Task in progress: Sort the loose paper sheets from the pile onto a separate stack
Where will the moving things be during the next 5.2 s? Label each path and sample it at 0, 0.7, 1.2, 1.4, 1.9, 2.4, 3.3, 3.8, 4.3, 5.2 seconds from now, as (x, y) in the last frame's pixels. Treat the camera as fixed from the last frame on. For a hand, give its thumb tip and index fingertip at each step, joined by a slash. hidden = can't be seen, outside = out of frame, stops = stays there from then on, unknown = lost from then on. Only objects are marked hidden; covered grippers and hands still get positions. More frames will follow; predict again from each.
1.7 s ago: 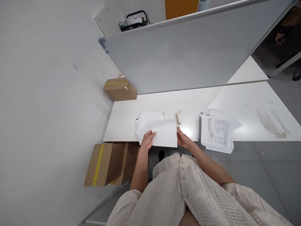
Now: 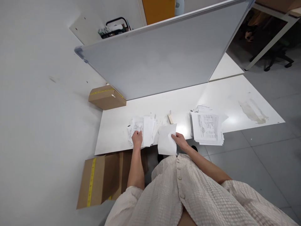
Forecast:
printed paper sheets: (167, 139) (164, 130) (165, 128) (167, 130) (171, 130) (168, 128) (170, 131) (174, 132) (184, 135) (184, 131)
left hand: (142, 131)/(140, 135) (157, 134)/(156, 132) (157, 132)/(154, 124) (158, 129)/(159, 128) (161, 130)/(163, 128) (160, 126)/(161, 127) (164, 133)/(166, 132) (165, 131)/(166, 131) (168, 130)/(168, 125) (169, 129)/(172, 122)
right hand: (172, 135)/(170, 135) (175, 126)/(171, 126) (173, 132)/(170, 128) (175, 131)/(172, 127) (176, 130)/(175, 129) (176, 129)/(174, 126) (181, 130)/(178, 130) (183, 129)/(181, 129) (190, 135)/(190, 134) (190, 130)/(190, 129)

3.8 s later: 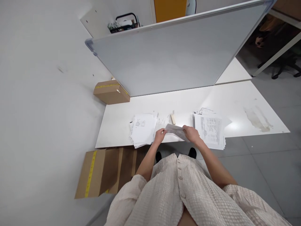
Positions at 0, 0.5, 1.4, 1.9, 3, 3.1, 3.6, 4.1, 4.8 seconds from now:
printed paper sheets: (176, 132) (185, 136) (186, 132) (210, 129) (207, 131) stops
printed paper sheets: (143, 128) (143, 128) (143, 128) (143, 128) (145, 128) (145, 128) (144, 128) (145, 129) (175, 131)
left hand: (167, 131)/(168, 131) (170, 130)/(170, 124) (171, 129)/(174, 123) (154, 133)/(145, 127) (153, 136)/(151, 133) (152, 136)/(151, 133) (151, 138)/(152, 137) (151, 136)/(152, 136) (155, 137)/(151, 134)
right hand: (185, 130)/(184, 130) (192, 136)/(192, 136) (192, 132)/(192, 131) (216, 128)/(222, 127) (173, 141)/(171, 136) (173, 141)/(172, 137) (172, 145)/(170, 140) (165, 140)/(164, 137) (179, 132)/(177, 132)

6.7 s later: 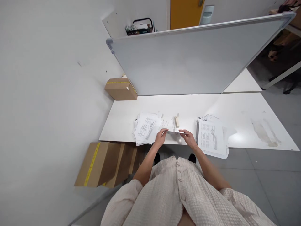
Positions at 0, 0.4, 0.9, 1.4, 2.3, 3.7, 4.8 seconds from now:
printed paper sheets: (174, 132) (176, 130) (177, 133) (175, 136) (182, 140) (190, 134) (211, 136)
left hand: (166, 131)/(169, 131) (168, 133)/(168, 129) (164, 133)/(167, 133) (163, 134)/(164, 132) (172, 132)/(171, 133) (174, 131)/(177, 125) (152, 127)/(152, 130)
right hand: (181, 133)/(179, 132) (181, 131)/(180, 130) (186, 135)/(185, 129) (187, 138)/(184, 136) (192, 145)/(192, 148) (195, 142)/(194, 143) (189, 139)/(188, 144)

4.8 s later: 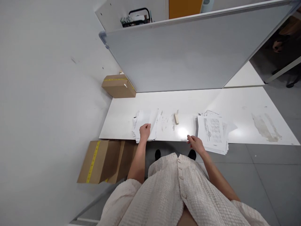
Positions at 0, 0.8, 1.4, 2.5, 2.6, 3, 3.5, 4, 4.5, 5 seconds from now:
printed paper sheets: (149, 124) (176, 135) (177, 132) (174, 127) (175, 126) (173, 130) (174, 128) (175, 130) (172, 130) (178, 133)
left hand: (151, 124)/(151, 128) (156, 129)/(149, 124) (150, 124)/(152, 125) (164, 125)/(164, 128) (165, 126)/(165, 129) (165, 128)/(167, 129) (165, 128)/(165, 129) (166, 129)/(168, 128) (163, 130)/(164, 131) (166, 128)/(165, 130)
right hand: (188, 136)/(188, 140) (182, 133)/(181, 134) (181, 130)/(180, 131) (183, 128)/(180, 126) (183, 127)/(181, 125) (182, 129)/(180, 128) (184, 127)/(183, 124) (184, 131)/(181, 129) (184, 132)/(183, 131) (188, 136)/(188, 139)

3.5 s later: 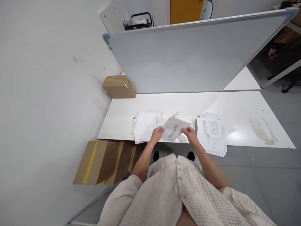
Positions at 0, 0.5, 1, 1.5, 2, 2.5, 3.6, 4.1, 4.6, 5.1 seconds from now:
printed paper sheets: (174, 129) (175, 131) (172, 131) (178, 135) (191, 138) (188, 133) (212, 134) stops
white paper sheets with blank backs: (146, 126) (146, 126) (146, 126) (146, 126) (146, 126) (146, 126) (146, 126) (160, 126) (165, 134) (171, 128)
left hand: (165, 129)/(165, 130) (166, 130)/(167, 129) (163, 131)/(163, 131) (166, 129)/(165, 131) (172, 130)/(174, 125) (173, 129)/(176, 123) (155, 131)/(149, 127) (153, 129)/(153, 131) (155, 129)/(157, 129) (165, 132)/(167, 124)
right hand: (184, 128)/(183, 125) (184, 132)/(181, 130) (184, 133)/(182, 132) (187, 138)/(188, 140) (195, 146)/(196, 147) (191, 140)/(192, 141) (198, 144)/(197, 147) (173, 130)/(170, 133) (176, 129)/(175, 132) (176, 127)/(176, 132)

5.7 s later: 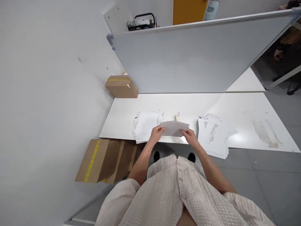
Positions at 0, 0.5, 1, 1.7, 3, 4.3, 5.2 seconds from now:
white paper sheets with blank backs: (174, 129) (174, 131) (175, 129) (177, 129) (181, 147) (184, 140) (183, 139)
small beige stapler: (177, 118) (177, 118) (177, 118) (177, 118) (177, 118) (173, 124) (172, 123)
left hand: (165, 128)/(166, 129) (166, 130)/(167, 129) (166, 129)/(166, 132) (168, 127)/(167, 124) (172, 135)/(171, 130) (172, 129)/(176, 127) (169, 130)/(174, 126)
right hand: (181, 130)/(179, 128) (181, 131)/(179, 130) (181, 131)/(179, 129) (186, 126)/(183, 125) (186, 147)/(187, 140) (189, 145)/(188, 139) (187, 143)/(187, 138)

